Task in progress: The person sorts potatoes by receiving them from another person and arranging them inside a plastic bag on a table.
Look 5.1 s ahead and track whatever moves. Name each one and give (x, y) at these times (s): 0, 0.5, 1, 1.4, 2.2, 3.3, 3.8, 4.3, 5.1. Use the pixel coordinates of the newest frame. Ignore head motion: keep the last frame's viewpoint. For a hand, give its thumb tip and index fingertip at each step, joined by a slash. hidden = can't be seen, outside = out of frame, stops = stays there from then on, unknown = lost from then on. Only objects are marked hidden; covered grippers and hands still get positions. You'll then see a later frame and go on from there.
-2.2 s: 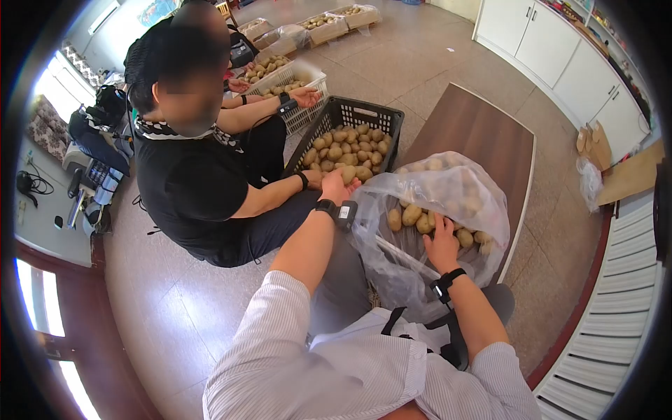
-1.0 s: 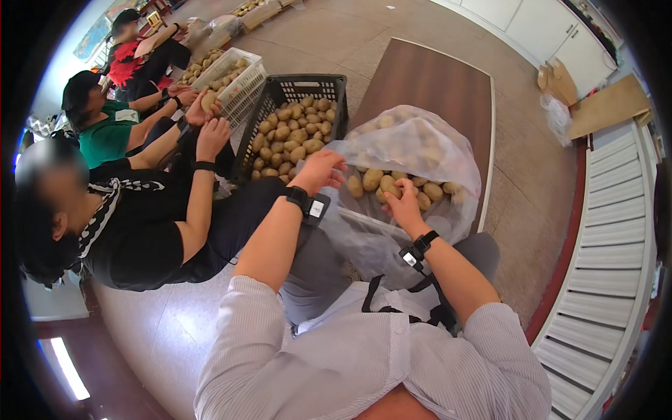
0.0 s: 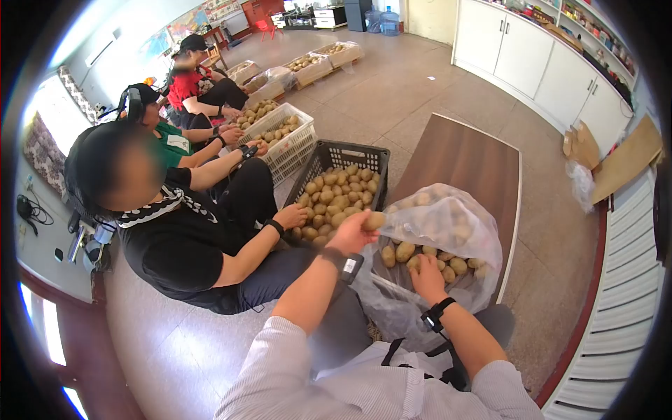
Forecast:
yellow-brown potato: (374, 220) (341, 217) hidden hidden hidden hidden hidden hidden hidden
yellow-brown potato: (415, 264) (414, 275) (416, 288) (421, 289) (401, 267) (345, 220) (339, 221) hidden hidden
yellow-brown potato: hidden (439, 272) (439, 272) (439, 272) (439, 272) (439, 272) (436, 274) (432, 279) (400, 264)
left hand: (368, 210)/(376, 214) (350, 220)/(339, 213) (328, 217)/(333, 218) (371, 226)/(375, 229) (407, 248)/(410, 257) (338, 212)/(345, 210) (336, 215)/(338, 213) (352, 216)/(353, 215) (409, 252)/(410, 257)
right hand: (413, 265)/(420, 252) (412, 284)/(416, 267) (416, 298)/(417, 281) (420, 289)/(425, 279) (413, 255)/(405, 259) (445, 280)/(454, 264) (438, 286)/(446, 269) (434, 288)/(433, 277) (413, 265)/(408, 262)

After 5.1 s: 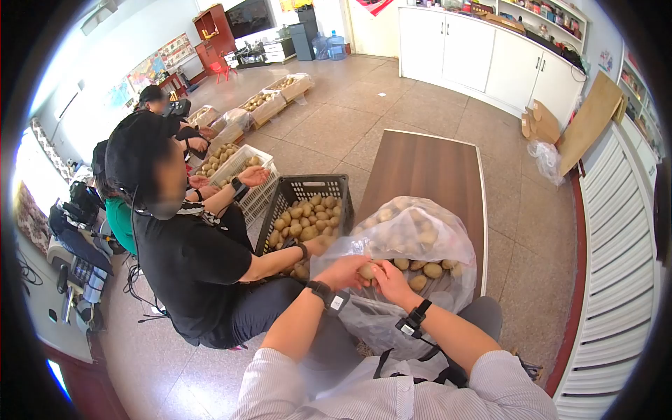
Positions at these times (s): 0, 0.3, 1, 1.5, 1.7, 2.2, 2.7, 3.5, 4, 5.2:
yellow-brown potato: (368, 271) (359, 262) (310, 245) hidden hidden hidden hidden hidden hidden hidden
yellow-brown potato: (418, 282) (418, 282) (414, 280) (404, 278) (401, 270) (370, 257) (346, 244) (306, 246) (305, 245) hidden
yellow-brown potato: (433, 270) (433, 270) (433, 270) (433, 270) (433, 270) (433, 270) (433, 270) (427, 268) (424, 271) (366, 265)
left hand: (368, 255)/(372, 261) (359, 250)/(364, 254) (308, 237)/(310, 236) (307, 233)/(308, 233) (325, 227)/(329, 228) (370, 244)/(373, 252) (345, 231)/(351, 238) (301, 238)/(305, 239) (302, 238)/(306, 238) (367, 238)/(369, 246)
right hand: (373, 266)/(369, 265) (384, 276)/(387, 266) (413, 289)/(413, 274) (402, 279)/(403, 271) (397, 274)/(397, 271) (372, 259)/(373, 263) (394, 266)/(399, 258) (419, 268)/(429, 254) (422, 276)/(425, 259) (375, 251)/(371, 261)

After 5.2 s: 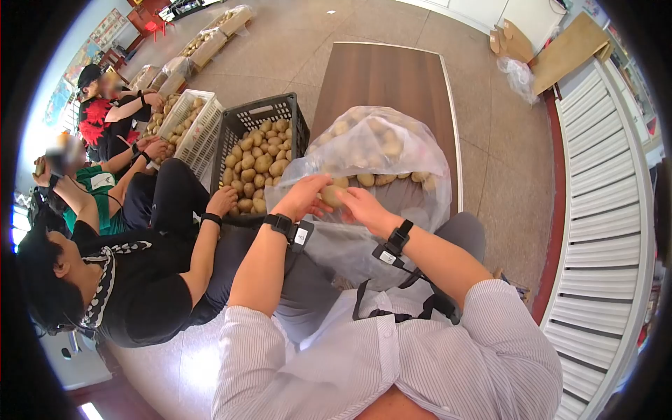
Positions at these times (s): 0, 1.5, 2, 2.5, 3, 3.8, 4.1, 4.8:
yellow-brown potato: (332, 195) (265, 183) (258, 187) hidden hidden hidden hidden hidden
yellow-brown potato: hidden hidden (361, 206) (360, 210) (364, 214) (317, 201) (302, 191) (258, 187)
left hand: (326, 173)/(331, 180) (257, 176)/(264, 175) (251, 182)/(258, 181) (259, 180)/(263, 177) (286, 180)/(291, 182) (317, 183)/(326, 190) (299, 174)/(305, 181) (247, 180)/(255, 178)
right hand: (338, 188)/(335, 198) (361, 196)/(368, 171) (366, 214)/(367, 196) (365, 218)/(354, 206) (358, 220)/(359, 204) (318, 194)/(321, 185) (336, 206)/(336, 193) (362, 206)/(359, 196)

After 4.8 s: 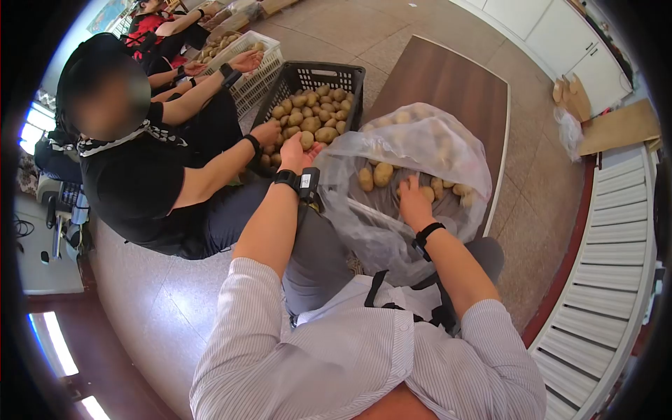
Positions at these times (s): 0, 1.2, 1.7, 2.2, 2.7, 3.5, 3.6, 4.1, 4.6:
yellow-brown potato: (404, 187) (413, 200) (404, 202) stops
left hand: (298, 129)/(305, 130) (343, 136)/(345, 137) (407, 184)/(404, 184) outside outside outside outside outside outside
right hand: (404, 194)/(404, 183) (410, 206)/(413, 193) (400, 207)/(405, 193) (405, 215)/(406, 201) stops

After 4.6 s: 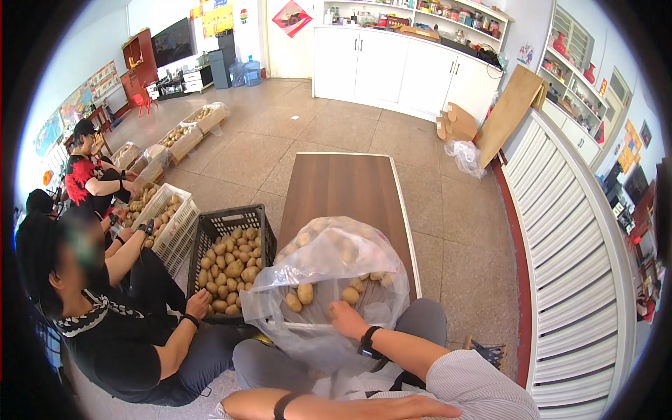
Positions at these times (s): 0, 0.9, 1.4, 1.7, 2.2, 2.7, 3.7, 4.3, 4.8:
yellow-brown potato: (332, 312) (332, 314) (333, 314) (332, 315) (332, 315) (332, 314) (334, 312) (333, 312) (320, 305)
left hand: outside outside outside outside outside outside outside outside (344, 303)/(347, 292)

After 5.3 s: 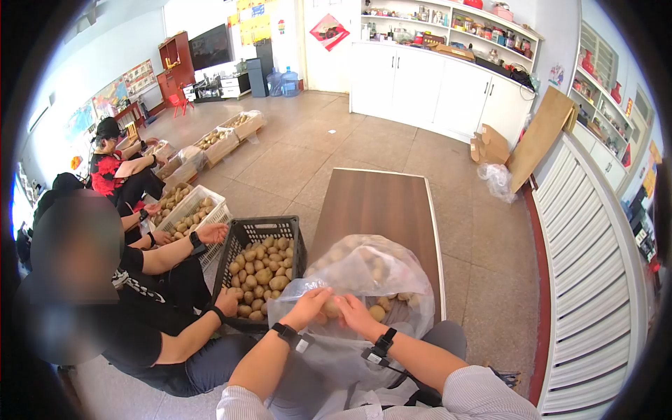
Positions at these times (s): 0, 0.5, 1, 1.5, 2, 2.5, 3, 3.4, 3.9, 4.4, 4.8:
yellow-brown potato: (332, 308) (298, 285) (271, 287) (260, 289) hidden hidden hidden hidden hidden hidden hidden
yellow-brown potato: (376, 313) (376, 313) (374, 311) (370, 316) (369, 321) (351, 310) (320, 308) (322, 307) (290, 287) (271, 286) (266, 288)
left hand: (331, 289)/(331, 293) (295, 276)/(300, 277) (265, 278)/(269, 277) (254, 281)/(257, 281) (266, 276)/(268, 276) (293, 279)/(298, 281) (318, 287)/(324, 293) (322, 292)/(327, 295) (286, 276)/(293, 277) (262, 279)/(267, 278) (259, 281)/(262, 279)
right hand: (336, 297)/(335, 301) (345, 310)/(349, 302) (373, 312)/(381, 295) (367, 326)/(368, 308) (369, 327)/(364, 313) (346, 309)/(352, 306) (326, 298)/(325, 306) (324, 304)/(322, 298) (346, 309)/(351, 299) (369, 310)/(372, 292) (370, 317)/(365, 307)

